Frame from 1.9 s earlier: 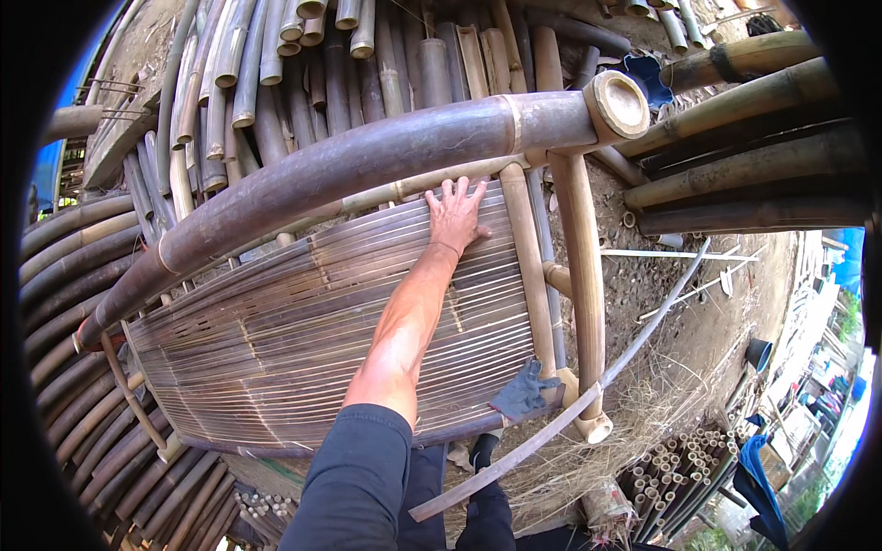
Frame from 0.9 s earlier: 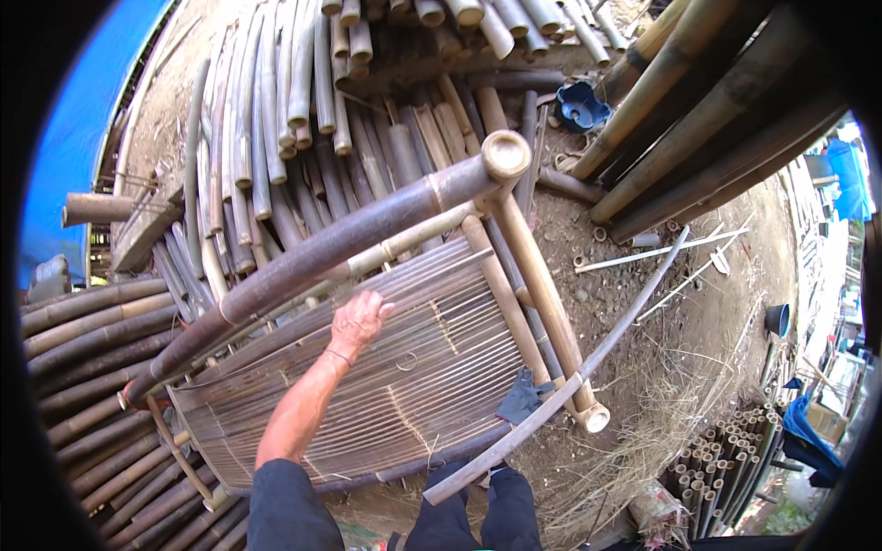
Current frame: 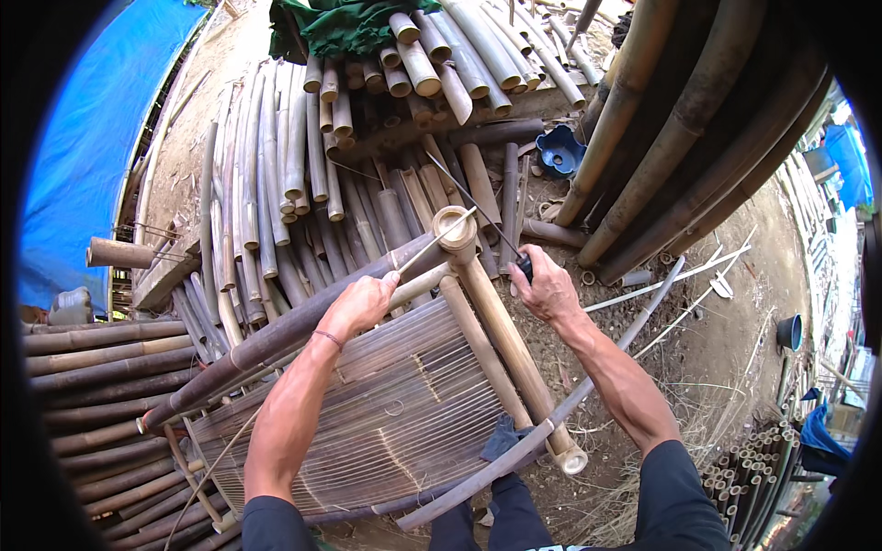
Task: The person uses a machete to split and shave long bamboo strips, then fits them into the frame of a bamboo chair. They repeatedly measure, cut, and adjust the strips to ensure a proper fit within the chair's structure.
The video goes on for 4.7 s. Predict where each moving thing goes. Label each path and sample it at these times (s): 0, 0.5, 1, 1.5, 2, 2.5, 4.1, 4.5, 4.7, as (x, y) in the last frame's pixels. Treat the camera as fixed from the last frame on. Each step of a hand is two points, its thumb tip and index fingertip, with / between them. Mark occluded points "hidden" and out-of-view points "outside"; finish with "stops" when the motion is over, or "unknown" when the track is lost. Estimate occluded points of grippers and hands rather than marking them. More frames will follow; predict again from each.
machete with wooden handle: (489, 220) (492, 211) (572, 205) (596, 299) (534, 334) (517, 342) (587, 444) (574, 441) (575, 442)
narrow bamboo slat: (317, 342) (315, 344) (339, 380) (330, 417) (284, 417) (276, 420) (323, 356) stops
left hand: (396, 272)/(379, 303) (395, 273)/(378, 305) (424, 324)/(416, 333) (408, 393)/(390, 407) (329, 410)/(316, 418) (317, 415)/(305, 422) (327, 356)/(313, 365) stops
right hand: (512, 268)/(523, 254) (514, 268)/(521, 257) (539, 264)/(545, 254) (583, 297)/(575, 307) (526, 329)/(517, 341) (510, 338)/(500, 351) (582, 449)/(572, 457) (571, 449)/(561, 456) (572, 449)/(562, 456)

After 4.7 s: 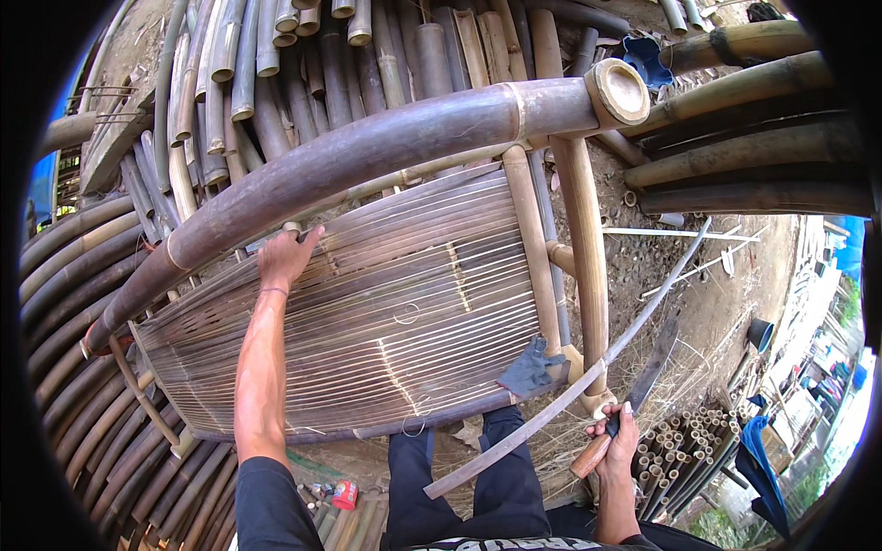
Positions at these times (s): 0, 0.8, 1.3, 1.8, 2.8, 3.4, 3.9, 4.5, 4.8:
machete with wooden handle: (634, 397) (627, 393) (640, 399) (626, 438) (239, 433) (130, 343) (138, 329) (141, 332) (147, 371)
long wide bamboo strip: (595, 371) (595, 371) (595, 371) (604, 364) (331, 488) (334, 486) (321, 490) (337, 491) (322, 488)
left hand: (321, 230)/(296, 240) (408, 231)/(390, 193) (463, 293)/(444, 278) (491, 462)/(483, 455) (248, 497)/(252, 488) (257, 496)/(267, 492) (251, 503)/(259, 497) (262, 506)/(268, 500) (252, 508)/(257, 501)
right hand: (631, 405)/(614, 410) (618, 406)/(602, 409) (625, 410)/(611, 413) (599, 445)/(596, 454) (258, 460)/(240, 424) (129, 348)/(136, 340) (142, 339)/(141, 324) (147, 344)/(149, 330) (159, 390)/(158, 373)

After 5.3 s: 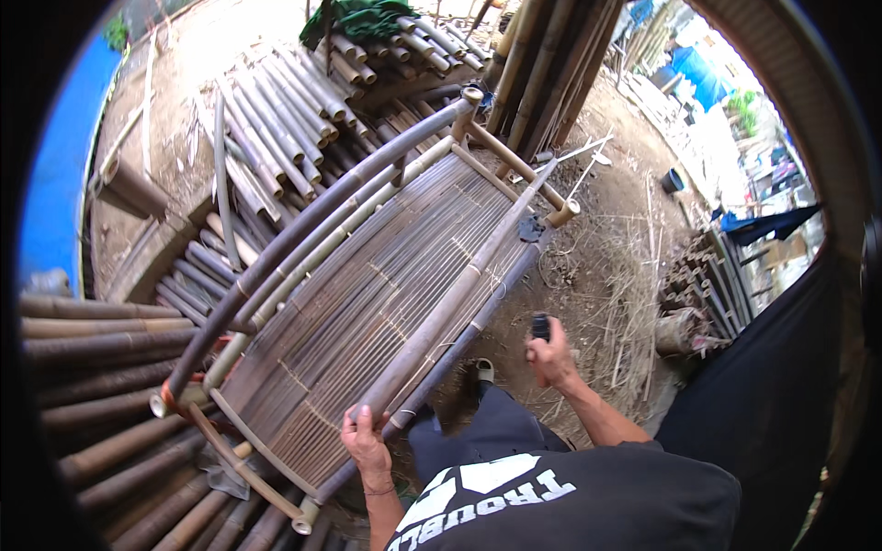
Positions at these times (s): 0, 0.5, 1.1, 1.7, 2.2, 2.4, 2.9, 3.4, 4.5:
machete with wooden handle: (540, 320) (596, 345) (585, 335) (582, 468) (616, 474) (666, 496) (723, 472) (718, 475) (744, 460)
long wide bamboo strip: (475, 269) (588, 240) (739, 255) (690, 265) (753, 343) (736, 364) (696, 425) (691, 425) (704, 405)
left hand: (359, 408)/(362, 403) (400, 435)/(364, 396) (725, 536)/(703, 486) (764, 261)/(766, 242) (773, 377)/(781, 367) (759, 409)/(770, 405) (718, 466)/(728, 468) (709, 468)/(723, 468) (734, 452)/(743, 449)
right hand: (530, 337)/(533, 323) (585, 361)/(586, 368) (577, 362)/(577, 366) (561, 469)/(558, 475) (595, 493)/(589, 493) (644, 514)/(645, 504) (689, 514)/(694, 503) (683, 517)/(692, 505) (711, 498)/(707, 491)

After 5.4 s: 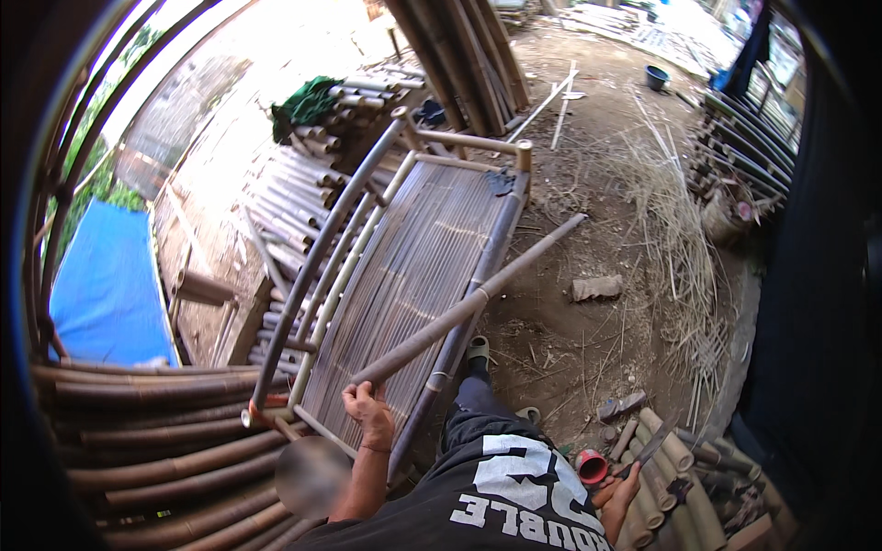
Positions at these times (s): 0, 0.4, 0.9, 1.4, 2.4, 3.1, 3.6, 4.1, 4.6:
machete with wooden handle: (645, 453) (669, 387) (674, 283) (656, 287) (625, 283) (620, 278) (631, 301) (655, 272) (664, 246)
long wide bamboo strip: (482, 295) (524, 211) (677, 270) (671, 282) (641, 252) (644, 271) (643, 270) (656, 273) (677, 244)
left hand: (358, 377)/(353, 373) (443, 213)/(441, 198) (654, 275)/(668, 267) (646, 292)/(662, 283) (592, 258)/(601, 249) (605, 282)/(623, 272) (615, 284)/(627, 273) (630, 288)/(641, 282) (722, 131)/(720, 108)
right hand: (643, 460)/(623, 470) (657, 406)/(646, 412) (645, 378)/(668, 360) (626, 379)/(654, 363) (601, 368)/(627, 347) (597, 372)/(624, 355) (608, 369)/(631, 352) (630, 371)/(638, 362) (643, 304)/(658, 303)

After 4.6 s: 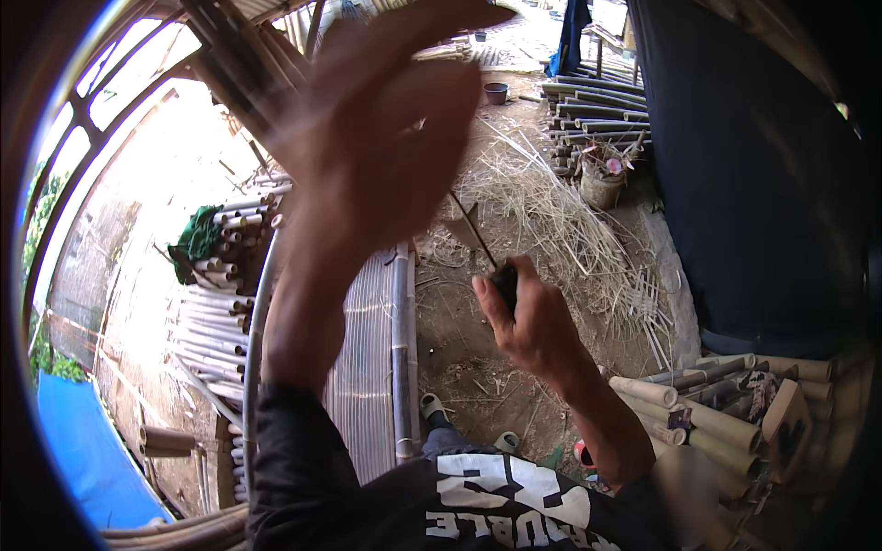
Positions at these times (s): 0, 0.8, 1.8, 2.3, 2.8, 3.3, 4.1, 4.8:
machete with wooden handle: (477, 234) (418, 128) (455, 165) (466, 135) (470, 187) (449, 219) (469, 241) (465, 215)
long wide bamboo strip: (466, 227) (400, 135) (401, 59) (444, 95) (444, 92) (409, 130) (417, 157) (432, 183)
thin split bamboo strip: hidden hidden (412, 43) (446, 66) (419, 91) (395, 129) (401, 158) (357, 163)
left hand: (456, 123)/(454, 106) (404, 75)/(391, 85) (410, 1)/(404, 4) (443, 67)/(442, 69) (440, 94)/(438, 95) (383, 102)/(381, 107) (427, 166)/(425, 166) (353, 146)/(350, 153)
right hand: (479, 287)/(501, 280) (412, 142)/(433, 154) (449, 169)/(463, 173) (465, 146)/(478, 149) (465, 196)/(480, 199) (455, 228)/(464, 227) (473, 248)/(483, 252) (489, 230)/(489, 220)

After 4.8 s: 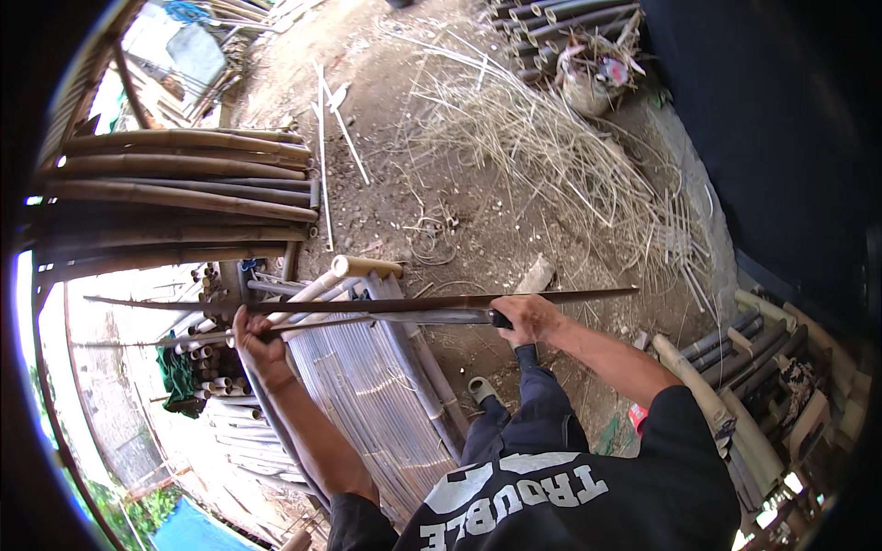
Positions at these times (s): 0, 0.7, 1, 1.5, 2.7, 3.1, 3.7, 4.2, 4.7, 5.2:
machete with wooden handle: (458, 317) (663, 368) (757, 527) (515, 474) outside outside outside outside outside (516, 475)
long wide bamboo strip: (386, 304) (528, 352) (630, 483) outside outside outside outside outside outside outside
thin split bamboo strip: (262, 331) (330, 359) hidden hidden hidden hidden hidden hidden hidden hidden
left hand: (237, 307)/(242, 327) (340, 330)/(346, 343) (391, 542)/(360, 457) unknown
right hand: (504, 333)/(496, 312) (667, 370)/(651, 335) (736, 520)/(741, 487) (463, 501)/(474, 449) outside outside outside outside outside (515, 494)/(543, 467)

